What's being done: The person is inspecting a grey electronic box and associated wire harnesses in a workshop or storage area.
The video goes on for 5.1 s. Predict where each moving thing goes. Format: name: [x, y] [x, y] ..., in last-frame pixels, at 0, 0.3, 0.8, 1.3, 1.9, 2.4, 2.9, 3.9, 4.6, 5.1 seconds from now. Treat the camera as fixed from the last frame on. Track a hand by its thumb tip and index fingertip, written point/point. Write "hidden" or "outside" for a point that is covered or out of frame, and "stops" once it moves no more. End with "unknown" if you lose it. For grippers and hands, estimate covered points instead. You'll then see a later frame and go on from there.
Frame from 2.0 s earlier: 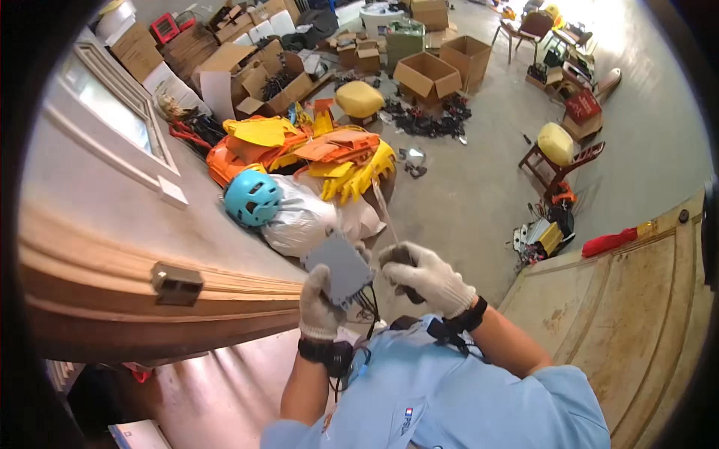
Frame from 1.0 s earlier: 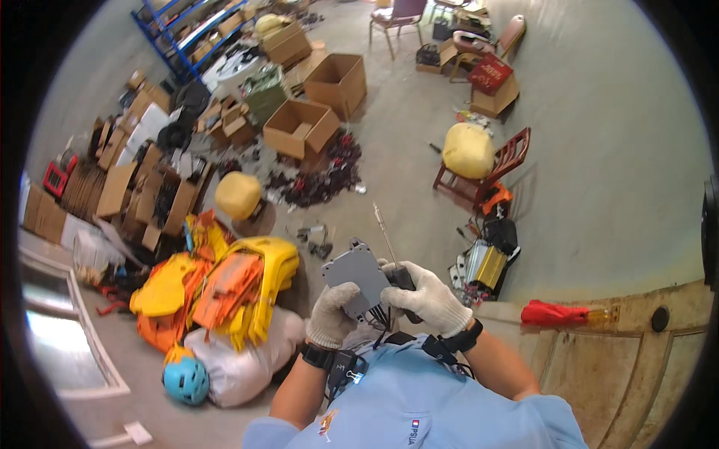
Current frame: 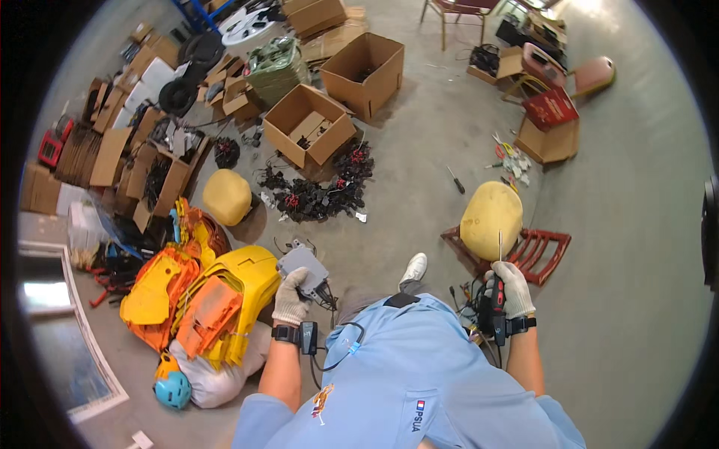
grey and black electronic box with cables: [303, 269] [313, 268] [346, 184] [371, 176] [422, 160] [403, 163] [434, 134] [416, 160] [406, 163] [374, 212]
red and black screwdriver: [499, 278] [496, 215] [533, 172] [493, 84] [471, 135] [464, 164] hidden hidden hidden hidden
left hand: [303, 271]/[301, 258] [316, 269]/[310, 260] [349, 185]/[349, 184] [377, 173]/[371, 175] [425, 154]/[421, 163] [418, 166]/[409, 167] [450, 143]/[440, 142] [424, 161]/[411, 163] [414, 165]/[398, 167] [380, 208]/[372, 215]
right hand: [499, 261]/[495, 266] [493, 202]/[489, 209] [524, 152]/[523, 161] [479, 77]/[477, 79] [455, 129]/[457, 133] [447, 159]/[451, 163] [451, 179]/[451, 177] [451, 204]/[447, 202] [448, 186]/[445, 186] [343, 191]/[343, 187]

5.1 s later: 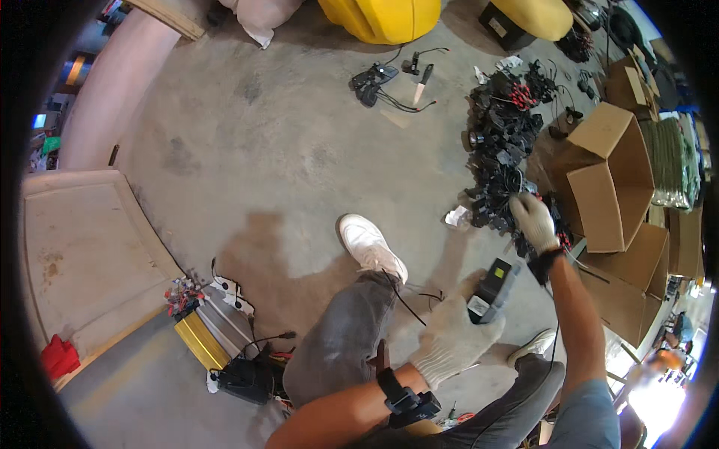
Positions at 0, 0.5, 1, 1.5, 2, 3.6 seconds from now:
grey and black electronic box with cables: [493, 292] [347, 257] [400, 261] [467, 278] [509, 282] [560, 349]
black plastic part with red-tipped cable: [365, 91] [361, 93] [376, 186] [375, 192] [376, 192] [456, 242]
black plastic part with red-tipped cable: [379, 74] [369, 74] [382, 170] [390, 179] [436, 199] [431, 199]
left hand: [504, 318]/[484, 279] [378, 264]/[362, 244] [421, 274]/[392, 239] [481, 307]/[444, 253] [520, 311]/[492, 256] [553, 370]/[552, 332]
right hand: [514, 201]/[514, 202] [379, 100]/[387, 87] [384, 210]/[390, 216] [393, 184]/[397, 176] [444, 208]/[448, 195] [455, 245]/[454, 248]

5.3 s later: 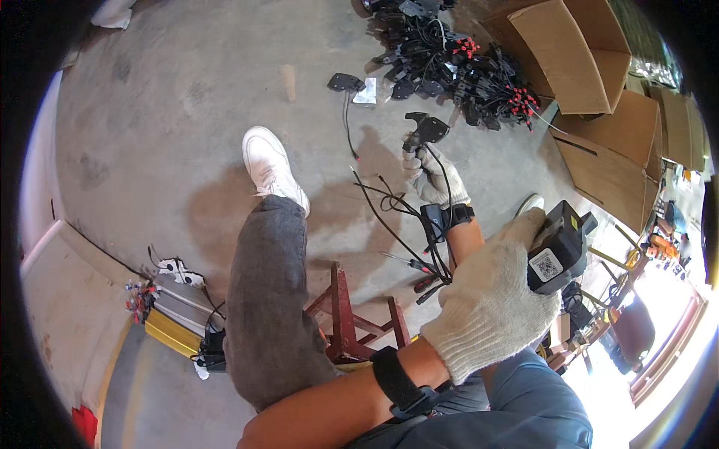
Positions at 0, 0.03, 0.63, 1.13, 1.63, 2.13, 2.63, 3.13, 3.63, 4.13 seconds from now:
grey and black electronic box with cables: [559, 248] [560, 248] [553, 243] [489, 202] [515, 227] [514, 228] [519, 224] [545, 239] [560, 253] [563, 259]
black plastic part with red-tipped cable: [346, 83] [346, 83] [346, 83] [358, 83] [354, 116] [348, 126] [352, 124] [377, 128] [405, 125] [415, 132]
white paper scrap: [365, 92] [365, 92] [365, 92] [365, 92] [328, 140] [330, 150] stops
left hand: [545, 279]/[538, 229] [545, 276]/[537, 228] [543, 281]/[524, 207] [490, 252]/[445, 166] [514, 270]/[482, 194] [514, 266]/[484, 196] [513, 261]/[487, 194] [537, 284]/[513, 203] [540, 285]/[533, 229] [548, 291]/[542, 240]
right hand: [424, 151]/[408, 137] [424, 152]/[408, 137] [429, 142]/[436, 140] [355, 100]/[368, 103] [343, 141]/[339, 141] [350, 151]/[353, 148] [348, 136]/[357, 114] [360, 139]/[367, 143] [414, 124]/[396, 125] [425, 138]/[388, 126]

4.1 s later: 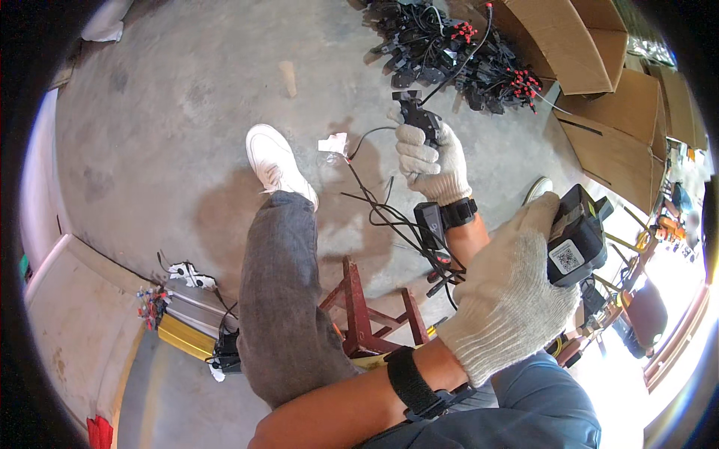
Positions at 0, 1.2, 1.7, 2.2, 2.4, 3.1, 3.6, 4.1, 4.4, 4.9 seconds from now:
grey and black electronic box with cables: [579, 237] [577, 238] [570, 241] [552, 241] [553, 242] stops
black plastic part with red-tipped cable: [419, 118] [446, 166] [460, 139] [447, 137] [445, 138] [455, 142] stops
left hand: [565, 270]/[556, 219] [555, 273]/[547, 206] [564, 269]/[549, 211] [547, 270]/[537, 208] [550, 273]/[539, 213] stops
right hand: [430, 123]/[392, 114] [448, 172]/[442, 163] [464, 145]/[464, 137] [444, 142]/[453, 136] [443, 143]/[452, 137] [455, 146]/[457, 146] [460, 146]/[449, 147] [451, 151]/[447, 154] [453, 148]/[451, 150] [458, 150]/[447, 151]

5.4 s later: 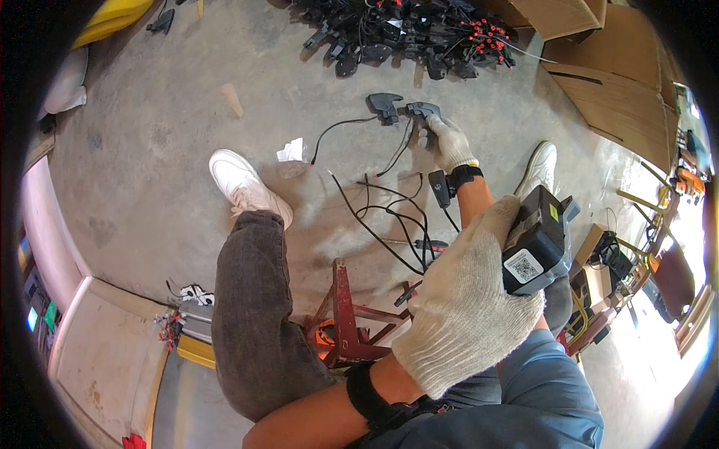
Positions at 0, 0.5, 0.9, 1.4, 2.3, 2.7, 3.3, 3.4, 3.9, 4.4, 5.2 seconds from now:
black plastic part with red-tipped cable: [384, 107] [384, 107] [384, 107] [384, 107] [384, 107] [387, 105] [386, 128] [390, 130] [393, 127] stops
right hand: [431, 115]/[426, 117] [431, 121]/[437, 124] [424, 119]/[439, 97] [429, 124]/[443, 106] [427, 127]/[447, 113] [391, 120]/[405, 120] [383, 139]/[390, 131] [386, 142]/[394, 134] [386, 138]/[390, 137] [402, 136]/[404, 138] [400, 144]/[411, 134]

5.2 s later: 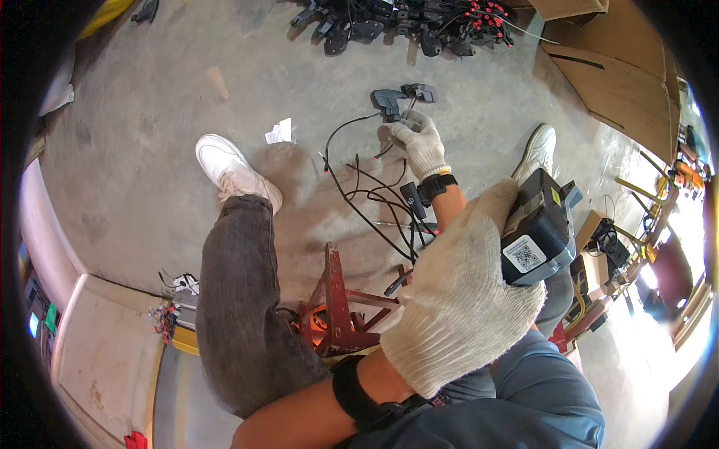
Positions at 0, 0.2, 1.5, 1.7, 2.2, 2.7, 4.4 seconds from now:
grey and black electronic box with cables: [539, 228] [540, 228] [547, 227] [545, 229] [538, 228] [548, 227] [555, 222]
black plastic part with red-tipped cable: [388, 103] [385, 104] [387, 98] [373, 79] [367, 73] stops
black plastic part with red-tipped cable: [419, 92] [419, 92] [419, 92] [419, 92] [413, 93] [416, 99] [408, 105]
left hand: [525, 273]/[508, 193] [526, 271]/[510, 191] [530, 270]/[516, 174] [531, 270]/[511, 177] [526, 272]/[509, 193] stops
right hand: [392, 124]/[404, 115] [384, 134]/[394, 128] [391, 109]/[386, 112] [381, 92]/[375, 89] [422, 98]/[434, 87] [407, 109]/[424, 107] [402, 111]/[413, 98]

